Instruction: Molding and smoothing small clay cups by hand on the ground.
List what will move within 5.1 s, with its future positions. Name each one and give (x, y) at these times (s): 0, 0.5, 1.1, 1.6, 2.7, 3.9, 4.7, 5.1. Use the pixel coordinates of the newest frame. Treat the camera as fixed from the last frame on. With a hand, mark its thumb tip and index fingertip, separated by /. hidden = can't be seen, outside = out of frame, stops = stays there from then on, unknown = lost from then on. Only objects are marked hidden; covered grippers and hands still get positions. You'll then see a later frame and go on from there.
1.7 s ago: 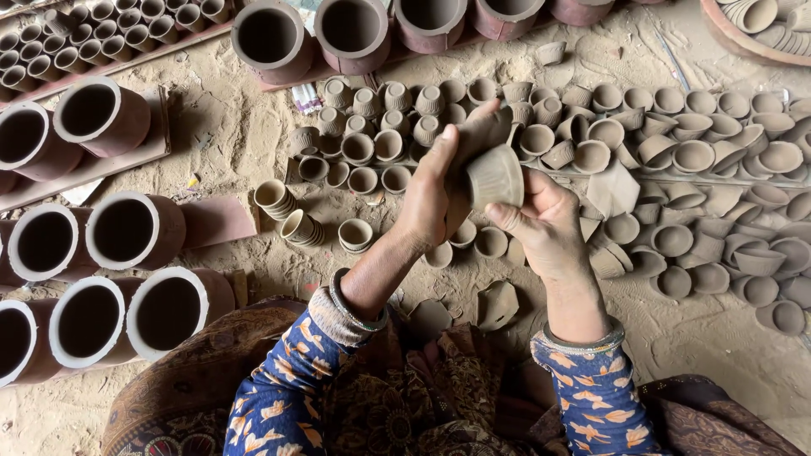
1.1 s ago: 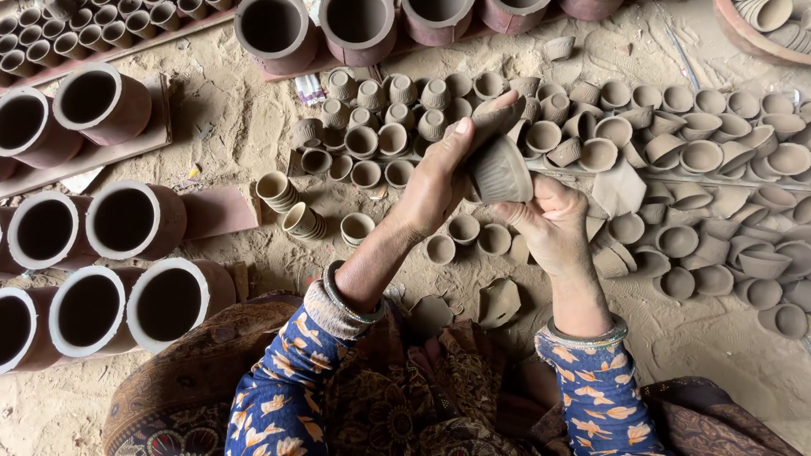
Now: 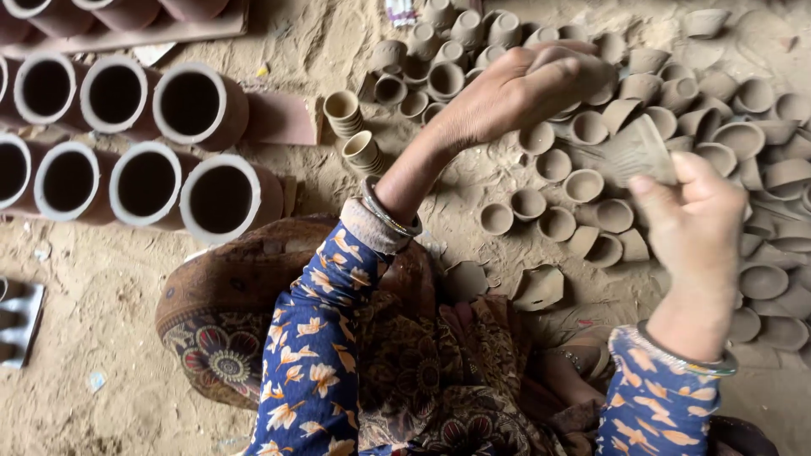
flat grey-brown sanding sheet: (577, 73) (489, 157) (438, 168) (432, 167) (511, 204) (569, 133) (583, 94) (576, 103)
small patterned clay cup: (637, 153) (536, 128) hidden hidden (434, 158) stops
small patterned clay cup: (495, 219) (495, 219) (495, 219) (495, 219) hidden (629, 130) (663, 177) (658, 174)
left hand: (575, 67)/(595, 63) (531, 126)/(522, 122) (445, 165)/(443, 164) (448, 145)/(447, 147) (526, 165)/(542, 173) (559, 91)/(582, 88) (560, 65)/(585, 66) (558, 68)/(589, 69)
right hand: (626, 179)/(638, 176) (668, 156)/(693, 128) (660, 151)/(672, 134) (649, 155)/(659, 140) (665, 168)/(674, 159) (675, 153)/(659, 128) (729, 164)/(685, 138) (737, 161)/(694, 140)

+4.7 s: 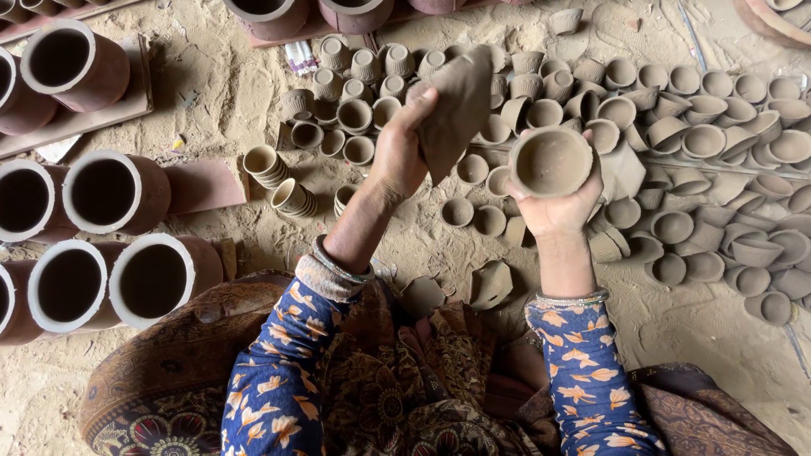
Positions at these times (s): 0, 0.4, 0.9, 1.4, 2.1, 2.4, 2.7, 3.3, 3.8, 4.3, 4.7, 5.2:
flat grey-brown sanding sheet: (456, 111) (454, 120) (483, 127) (493, 132) (495, 133) (497, 133) (502, 133) (481, 128) (432, 97) (424, 98) (420, 116) (462, 168)
small patterned clay cup: (551, 162) (546, 161) (523, 167) (500, 172) (496, 173) (495, 174) (497, 177) (499, 197) (461, 230) (441, 253) stops
small patterned clay cup: (457, 212) (457, 212) (457, 212) (457, 212) (457, 212) (457, 212) (457, 212) (457, 212) (457, 212) (457, 212) (474, 157) (502, 150)
left hand: (427, 93)/(452, 88) (427, 95)/(456, 89) (466, 111)/(490, 103) (504, 160)/(512, 141) (511, 156)/(510, 137) (508, 158)/(504, 140) (492, 159)/(516, 134) (456, 123)/(471, 120) (392, 67)/(400, 65) (393, 86)/(401, 86) (400, 101)/(413, 96) (463, 121)/(490, 121)
right hand: (589, 140)/(548, 128) (594, 136)/(557, 127) (568, 124)/(513, 147) (549, 128)/(498, 154) (550, 125)/(503, 152) (546, 128)/(500, 152) (552, 126)/(507, 143) (567, 134)/(503, 169) (477, 215)/(481, 220) (458, 232)/(453, 221) (511, 149)/(506, 158) (537, 138)/(523, 138)

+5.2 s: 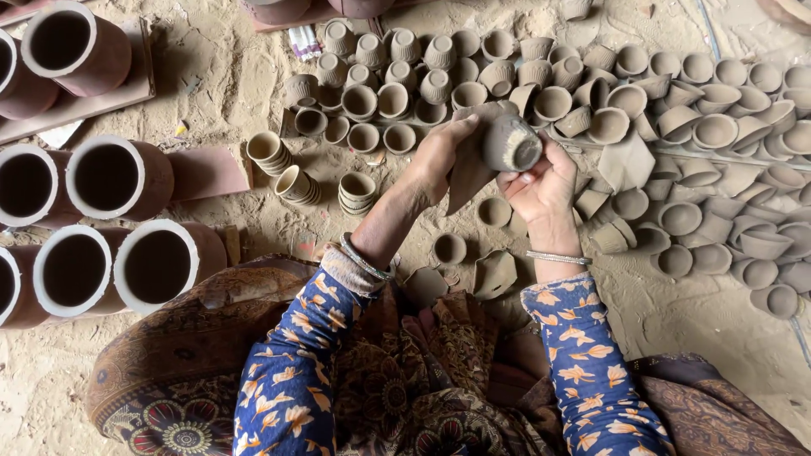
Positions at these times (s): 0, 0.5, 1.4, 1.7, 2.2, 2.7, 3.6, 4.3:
flat grey-brown sanding sheet: (470, 162) (466, 141) (454, 130) (449, 113) (457, 69) (454, 116) (473, 117) (511, 123)
small patterned clay cup: (512, 144) (555, 124) (543, 169) (571, 167) (570, 137) (521, 122) (493, 141) hidden
left hand: (472, 115)/(500, 115) (443, 104)/(461, 103) (426, 96)/(444, 92) (426, 88)/(447, 79) (455, 92)/(458, 63) (431, 84)/(454, 82) (461, 103)/(486, 101) (528, 130)/(525, 97)
right hand: (546, 134)/(532, 133) (565, 129)/(558, 132) (583, 127)/(524, 148) (612, 124)/(546, 145) (612, 124)/(543, 119) (523, 137)/(544, 95) (489, 171)/(514, 118) (533, 152)/(521, 156)

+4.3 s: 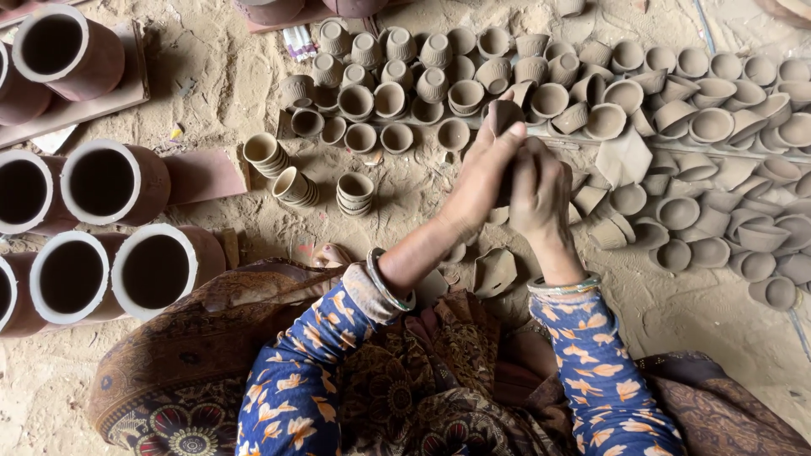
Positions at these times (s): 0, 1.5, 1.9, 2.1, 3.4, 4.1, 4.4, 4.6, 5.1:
flat grey-brown sanding sheet: (503, 120) (517, 133) (545, 198) (519, 129) (481, 131) (476, 222) (489, 221) (515, 185) (477, 161)
small patterned clay cup: hidden (496, 205) (499, 205) (500, 205) (597, 173) (565, 178) (547, 175) (541, 184) (548, 190)
left hand: (520, 127)/(516, 94) (517, 118)/(522, 116) (561, 201)/(577, 151) (521, 136)/(539, 129) (477, 100)/(493, 99) (547, 224)/(562, 192) (551, 206)/(554, 180) (536, 200)/(540, 178) (509, 220)/(550, 195)
right hand: (526, 148)/(514, 153) (504, 186)/(506, 171) (524, 165)/(511, 168) (518, 172)/(515, 166) (657, 162)/(561, 146) (610, 156)/(575, 143) (592, 148)/(563, 140) (559, 148)/(534, 150) (560, 148)/(543, 158)

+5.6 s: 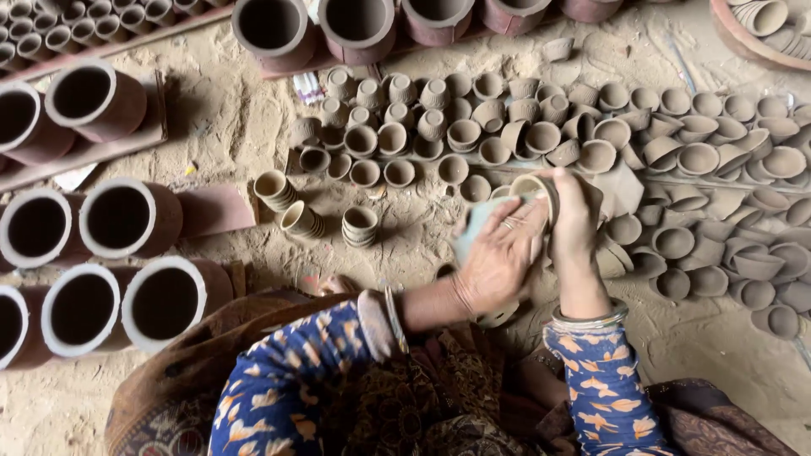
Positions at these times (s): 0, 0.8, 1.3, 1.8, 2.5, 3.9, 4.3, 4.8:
flat grey-brown sanding sheet: (482, 223) (487, 222) (460, 122) (492, 189) (529, 194) (532, 179) (485, 153) (529, 167)
small patterned clay cup: (535, 200) (542, 199) (609, 183) (577, 188) (552, 188) (619, 192) (608, 178) (602, 166)
left hand: (530, 240)/(539, 210) (531, 239)/(552, 214) (449, 106)/(466, 83) (557, 241)/(589, 191) (556, 223)/(559, 193) (506, 162)/(533, 143) (469, 115)/(497, 119) (518, 159)/(542, 129)
right hand: (567, 170)/(541, 176) (561, 164)/(540, 174) (652, 154)/(584, 164) (614, 159)/(580, 160) (578, 166)/(548, 163) (670, 157)/(613, 148) (667, 162)/(597, 141) (652, 157)/(606, 136)

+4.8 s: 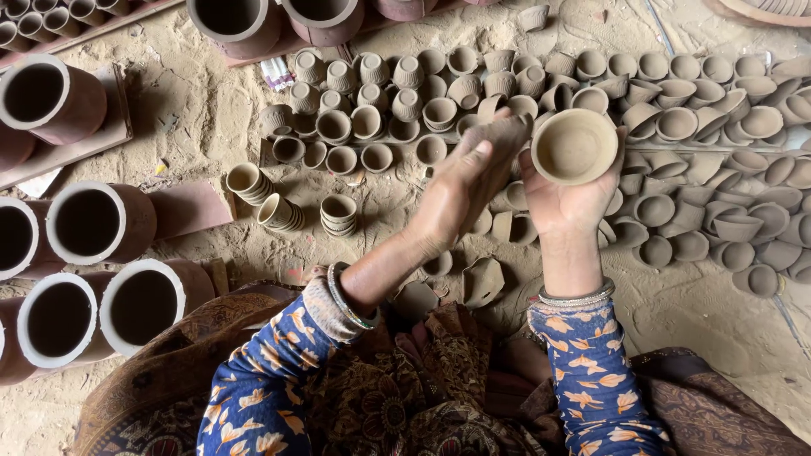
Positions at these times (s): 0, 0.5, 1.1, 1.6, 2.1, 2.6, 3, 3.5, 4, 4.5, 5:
flat grey-brown sanding sheet: (499, 152) (450, 170) (470, 132) (485, 155) (471, 135) (454, 120) (470, 187) (471, 188) (465, 170) (448, 84) (480, 128)
small patterned clay cup: (574, 147) (550, 167) (554, 174) (571, 166) (469, 190) (480, 174) (500, 153) (482, 156) (492, 137) (496, 135) (489, 168)
left hand: (488, 144)/(510, 112) (527, 190)/(524, 126) (454, 122)/(479, 91) (510, 178)/(510, 118) (439, 111)/(468, 83) (418, 86)/(449, 57) (458, 121)/(487, 102) (453, 114)/(485, 102) (446, 107)/(482, 86) (440, 98)/(453, 52) (486, 133)/(508, 89)
right hand: (621, 135)/(575, 116) (589, 158)/(546, 131) (577, 156)/(539, 144) (608, 155)/(572, 126) (452, 205)/(490, 146) (449, 207)/(486, 147) (462, 190)/(520, 111) (483, 185)/(489, 162) (489, 172)/(491, 148) (503, 162)/(499, 145) (485, 180)/(480, 173)

